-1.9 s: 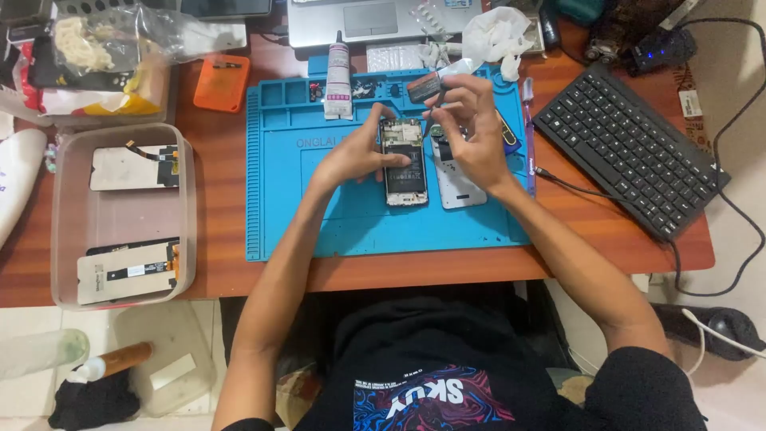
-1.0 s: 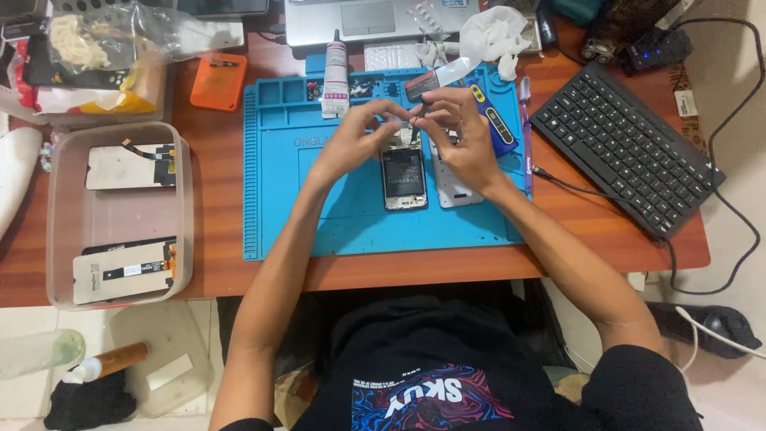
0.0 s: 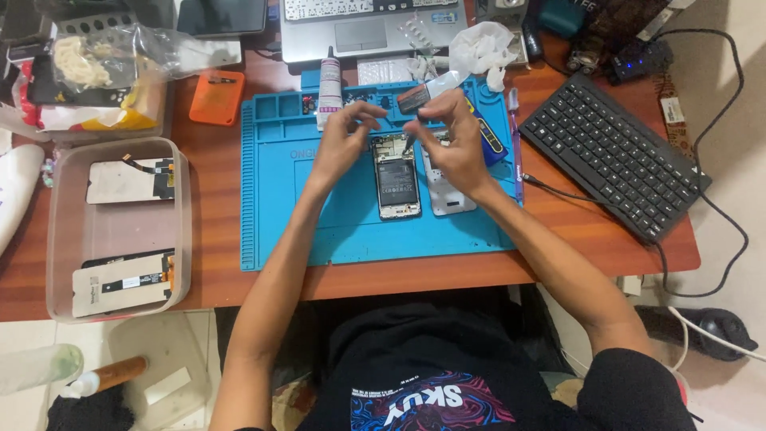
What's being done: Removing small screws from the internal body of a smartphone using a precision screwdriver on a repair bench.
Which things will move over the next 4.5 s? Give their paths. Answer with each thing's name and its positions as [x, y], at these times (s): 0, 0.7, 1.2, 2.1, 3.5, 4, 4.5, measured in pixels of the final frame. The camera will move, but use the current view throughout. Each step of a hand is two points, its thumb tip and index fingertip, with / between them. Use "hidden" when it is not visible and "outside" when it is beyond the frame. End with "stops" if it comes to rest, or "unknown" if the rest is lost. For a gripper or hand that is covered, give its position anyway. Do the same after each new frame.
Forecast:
silver precision screwdriver: [414, 128] [409, 126] [408, 126] [414, 121] [406, 124] [395, 130] [389, 128]
right hand: [409, 125]/[424, 114] [400, 139]/[408, 108] [409, 141]/[411, 104] [411, 133]/[422, 85] [403, 136]/[405, 103] [394, 139]/[401, 110] [380, 122]/[392, 113]

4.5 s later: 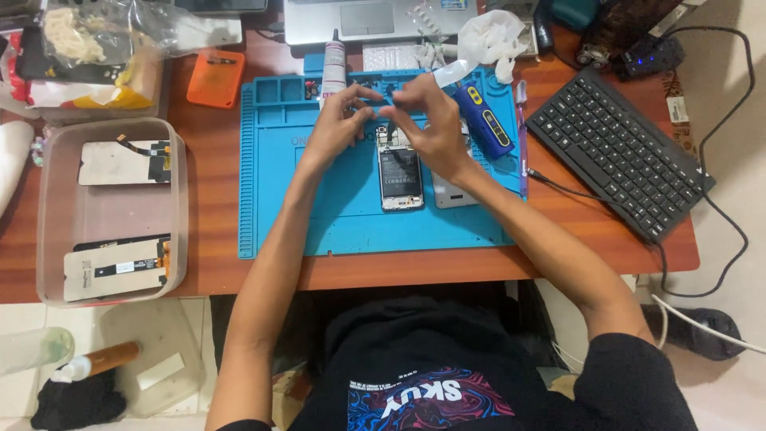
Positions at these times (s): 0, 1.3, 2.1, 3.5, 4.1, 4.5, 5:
right hand: [384, 111]/[397, 101] [388, 115]/[387, 94] [382, 131]/[377, 88] [384, 122]/[387, 108] [386, 129]/[389, 86] [394, 111]/[390, 93] [397, 107]/[393, 95]

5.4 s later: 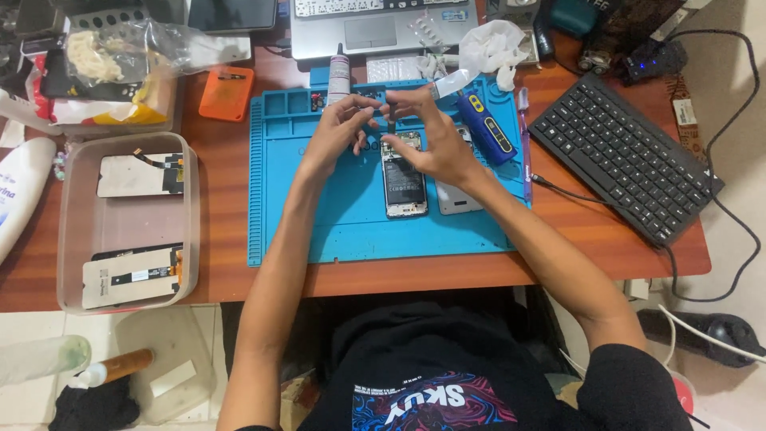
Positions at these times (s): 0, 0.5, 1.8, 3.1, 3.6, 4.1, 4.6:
silver precision screwdriver: [391, 120] [394, 100] [383, 124] [386, 134] [385, 133] [378, 139] [376, 135]
right hand: [386, 138]/[387, 93] [391, 125]/[383, 95] [384, 140]/[380, 102] [382, 135]/[384, 121] [384, 133]/[388, 120] [376, 143]/[378, 132] [375, 146]/[376, 129]

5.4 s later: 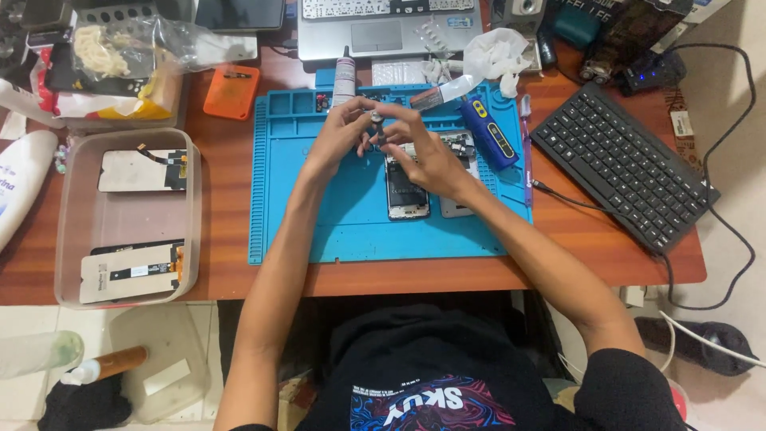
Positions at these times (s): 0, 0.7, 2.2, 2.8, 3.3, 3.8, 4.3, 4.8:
silver precision screwdriver: [378, 129] [425, 114] [441, 131] [413, 149] [411, 148] [404, 166] stops
left hand: [377, 114]/[383, 109] [378, 112]/[385, 106] [379, 114]/[385, 106] [395, 156]/[402, 119] stops
right hand: [387, 148]/[378, 107] [423, 136]/[420, 124] [437, 144]/[430, 135] [419, 161]/[414, 152] [416, 160]/[413, 150] [421, 161]/[421, 162] [417, 161]/[419, 160] [417, 167]/[413, 151]

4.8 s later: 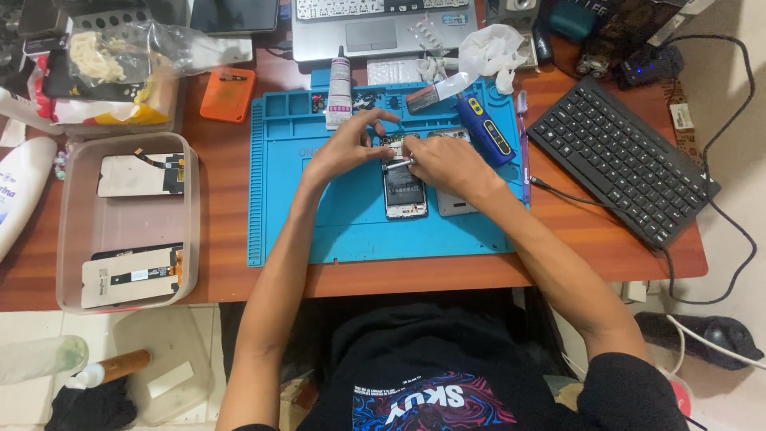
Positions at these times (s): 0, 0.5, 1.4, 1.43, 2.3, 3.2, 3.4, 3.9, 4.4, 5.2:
silver precision screwdriver: [401, 164] [398, 162] [395, 170] [395, 170] [462, 122] [414, 151] [406, 158] [403, 153] [402, 151] [409, 149]
left hand: [394, 154]/[398, 119] [393, 154]/[398, 119] [396, 152]/[397, 119] [396, 152]/[397, 119] [395, 138]/[396, 115] stops
right hand: [414, 166]/[410, 150] [411, 163]/[412, 152] [412, 160]/[414, 162] [412, 159]/[414, 162] [466, 132]/[474, 123] [421, 162]/[415, 150] [412, 168]/[404, 157] [408, 160]/[404, 153] [406, 159]/[406, 151] [415, 157]/[414, 151]

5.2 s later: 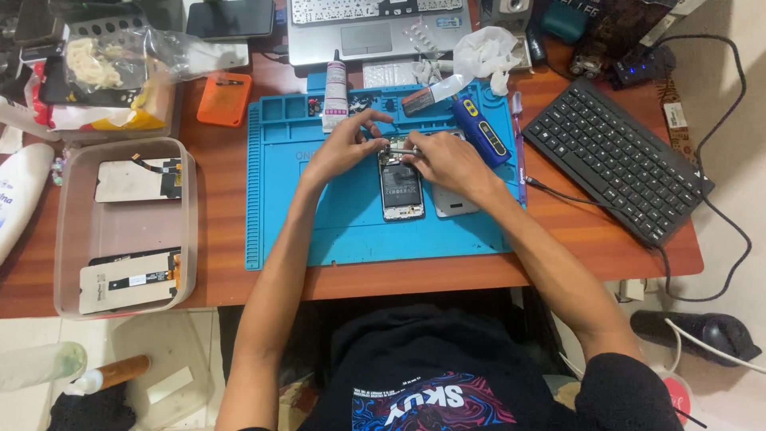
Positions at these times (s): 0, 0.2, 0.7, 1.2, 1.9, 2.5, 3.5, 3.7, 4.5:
right hand: [411, 159]/[409, 153] [414, 161]/[412, 159] [410, 161]/[406, 153] [410, 160]/[407, 152] [404, 162]/[395, 154] [399, 162]/[397, 153] [397, 162]/[397, 154] [397, 162]/[398, 155] [413, 119]/[407, 116]

